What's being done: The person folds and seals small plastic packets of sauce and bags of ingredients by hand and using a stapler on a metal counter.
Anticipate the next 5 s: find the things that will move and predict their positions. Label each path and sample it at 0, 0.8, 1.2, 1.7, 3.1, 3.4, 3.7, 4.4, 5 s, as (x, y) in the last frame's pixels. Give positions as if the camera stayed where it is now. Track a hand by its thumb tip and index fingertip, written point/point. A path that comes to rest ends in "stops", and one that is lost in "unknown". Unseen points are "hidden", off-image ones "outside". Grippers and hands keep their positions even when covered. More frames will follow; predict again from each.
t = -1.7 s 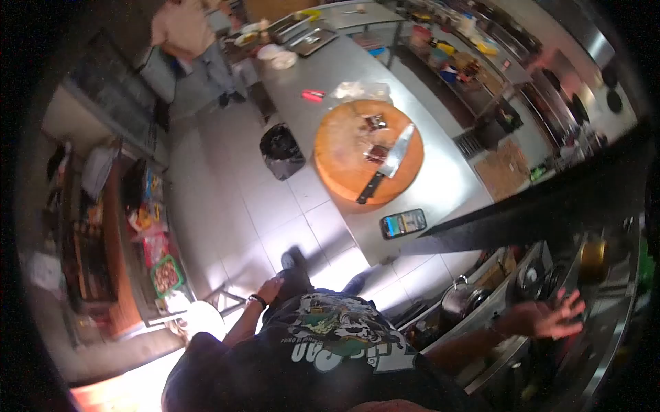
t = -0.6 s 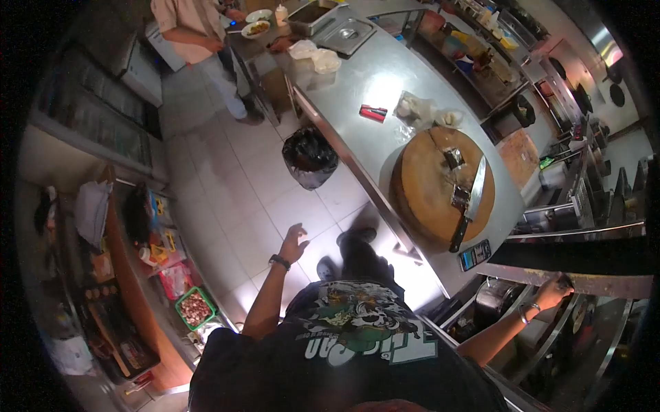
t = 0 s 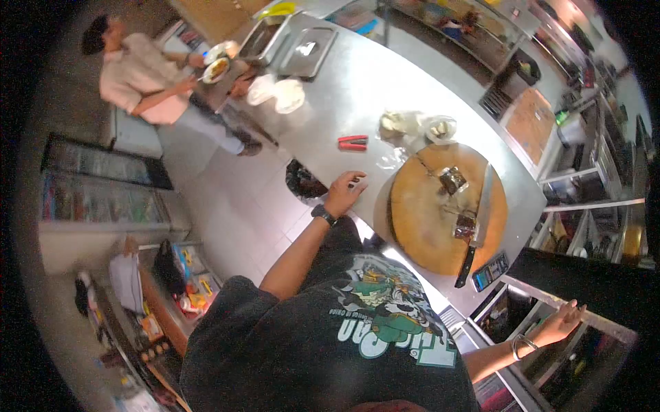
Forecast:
small clear plastic pouch: hidden (396, 147) (391, 147) (379, 198) (377, 202) (379, 201) (380, 200) (376, 195) hidden
left hand: (365, 188)/(363, 178) (395, 154)/(396, 145) (389, 157)/(386, 155) (371, 200)/(373, 187) (370, 206)/(369, 207) (371, 206)/(376, 187) (375, 206)/(377, 177) (372, 207)/(372, 182) (375, 224)/(385, 203)
right hand: (572, 302)/(582, 304) (426, 232)/(435, 231) (393, 196)/(401, 189) (385, 206)/(389, 198) (368, 210)/(377, 199) (377, 208)/(386, 200) (381, 210)/(389, 205) (376, 214)/(374, 207) (376, 219)/(376, 216)

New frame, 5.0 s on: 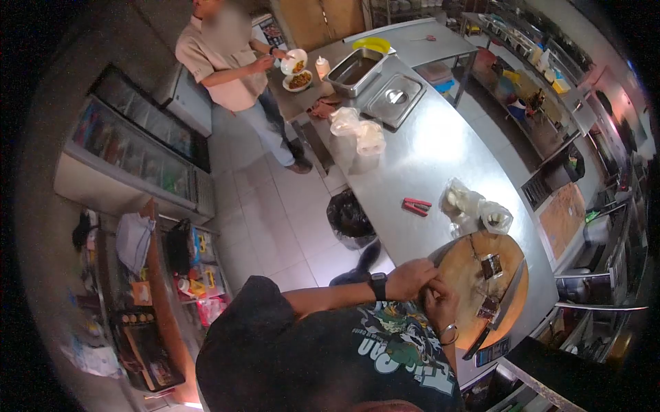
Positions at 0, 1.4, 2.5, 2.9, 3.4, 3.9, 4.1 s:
dark sauce packet: (489, 307) (489, 305) (481, 287) (434, 245) (411, 239) (411, 243) (410, 245)
small clear plastic pouch: hidden (436, 286) (411, 240) (404, 228) (400, 235) (404, 240) (405, 244)
left hand: (422, 292)/(436, 276) (443, 293)/(438, 284) (426, 250)/(415, 245) (420, 234)/(406, 233) (414, 238)/(404, 232) (417, 245)/(411, 234) (418, 247)/(415, 234)
right hand: (427, 288)/(427, 286) (494, 313)/(485, 316) (492, 291)/(491, 288) (446, 238)/(445, 223) (418, 238)/(411, 227) (409, 251)/(406, 234) (411, 261)/(405, 235)

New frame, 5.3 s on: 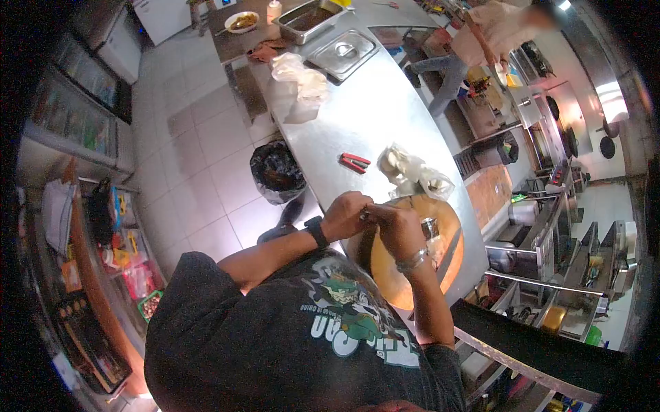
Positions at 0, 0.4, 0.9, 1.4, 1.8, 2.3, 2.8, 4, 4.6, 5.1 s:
dark sauce packet: (369, 215) (371, 214) (377, 213) (382, 219) (386, 223) (391, 229) (388, 231) (366, 214) (331, 198) (277, 188)
small clear plastic pouch: (363, 216) (365, 216) hidden hidden hidden hidden (376, 229) (354, 215) (325, 200) (278, 193)
left hand: (378, 221)/(366, 212) (378, 222)/(372, 211) (382, 223)/(374, 212) (382, 230)/(387, 221) (387, 232)/(394, 221) (388, 239)/(392, 226) (388, 237)/(387, 225) (365, 226)/(355, 214) (341, 207)/(325, 199) (291, 192)/(277, 190)
right hand: (379, 222)/(368, 213) (382, 217)/(372, 213) (385, 219)/(377, 208) (389, 227)/(384, 218) (395, 229)/(392, 224) (393, 231)/(389, 225) (394, 234)/(388, 224) (364, 222)/(364, 208) (339, 199)/(331, 192) (282, 188)/(278, 184)

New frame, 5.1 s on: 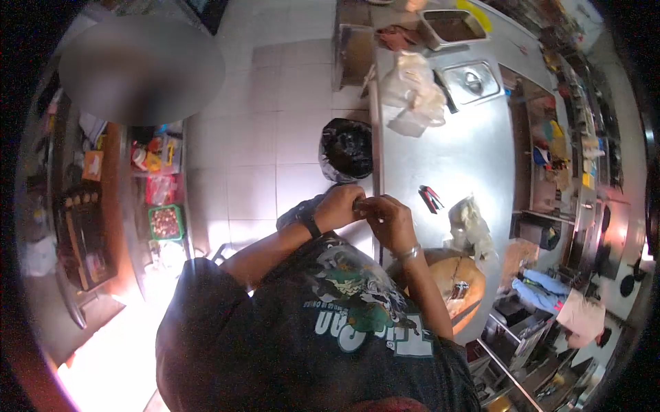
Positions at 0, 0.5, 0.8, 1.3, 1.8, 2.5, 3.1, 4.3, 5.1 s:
dark sauce packet: (364, 209) hidden hidden hidden (363, 149) hidden hidden hidden hidden
small clear plastic pouch: (358, 207) (345, 185) (340, 178) (332, 166) (324, 155) (394, 181) (429, 311) (444, 323) (442, 314)
left hand: (370, 213)/(358, 203) (346, 189)/(346, 178) (343, 184)/(345, 174) (342, 173)/(341, 166) (339, 162)/(328, 156) (393, 175)/(400, 172) (433, 307)/(434, 306) (444, 316)/(447, 313) (461, 293)/(464, 286)
right hand: (368, 212)/(367, 206) (347, 194)/(349, 182) (348, 188)/(350, 176) (343, 179)/(344, 167) (363, 148)/(362, 146) (406, 183)/(407, 181) (435, 316)/(434, 315) (445, 325)/(446, 327) (442, 319)/(440, 321)

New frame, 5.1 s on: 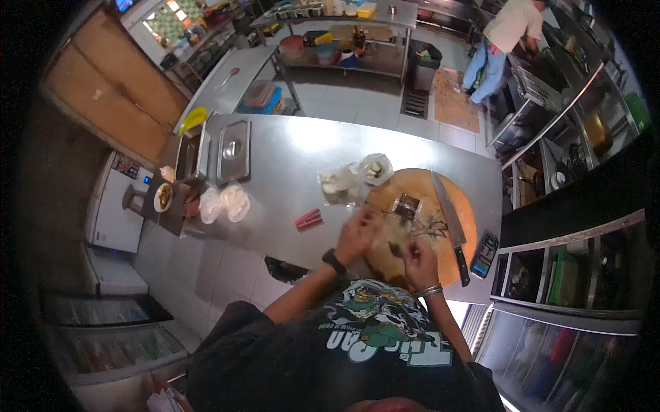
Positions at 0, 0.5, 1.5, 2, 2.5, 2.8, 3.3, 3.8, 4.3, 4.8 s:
small clear plastic pouch: hidden (354, 206) hidden hidden (340, 240) (348, 240) (352, 245) (368, 241) (393, 248) (395, 252)
clear plastic bag of pale food: (338, 184) (337, 179) (353, 227) (339, 189) (346, 184) (341, 179) stops
left hand: (378, 222)/(374, 215) (349, 175)/(347, 170) (336, 231)/(343, 211) (330, 183)/(337, 169) (333, 183)/(334, 168) (344, 238)/(347, 236) (346, 238)/(352, 237) (362, 239)/(364, 231) (391, 251)/(387, 250) (395, 254)/(395, 252)
right hand: (403, 249)/(407, 249) (412, 246)/(410, 247) (366, 219)/(370, 210) (341, 251)/(339, 247) (343, 238)/(344, 236) (350, 241)/(357, 233) (360, 243)/(363, 239) (376, 246)/(379, 236) (390, 255)/(398, 244) (392, 257)/(401, 243)

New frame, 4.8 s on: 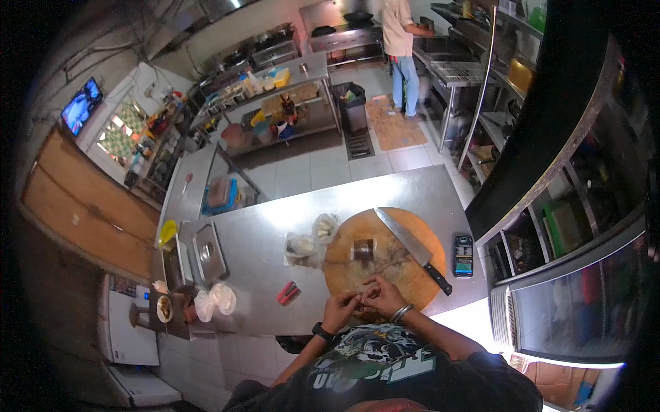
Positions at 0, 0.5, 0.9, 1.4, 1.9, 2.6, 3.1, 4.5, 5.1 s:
dark sauce packet: (363, 249) (363, 249) (363, 249) (363, 249) (363, 249) (367, 253) (334, 309) stops
small clear plastic pouch: (364, 295) (362, 296) (361, 296) (362, 291) (359, 287) (321, 294) (323, 307) hidden hidden
large black-handled knife: (415, 249) (415, 249) (415, 249) (415, 249) (415, 249) (415, 249) (415, 249) (413, 245) (391, 285)
left hand: (359, 297)/(361, 295) (359, 297)/(360, 297) (358, 297)/(358, 296) (359, 296)/(356, 296) (360, 304)/(362, 281) (328, 293)/(321, 289) (332, 305)/(327, 301) (333, 300)/(334, 302) (335, 299)/(336, 300)
right hand: (362, 300)/(365, 285) (362, 299)/(365, 283) (362, 297)/(366, 281) (365, 294)/(369, 284) (365, 301)/(360, 297) (373, 241)/(376, 240) (338, 303)/(333, 300) (398, 273)/(406, 260) (389, 316)/(394, 309)

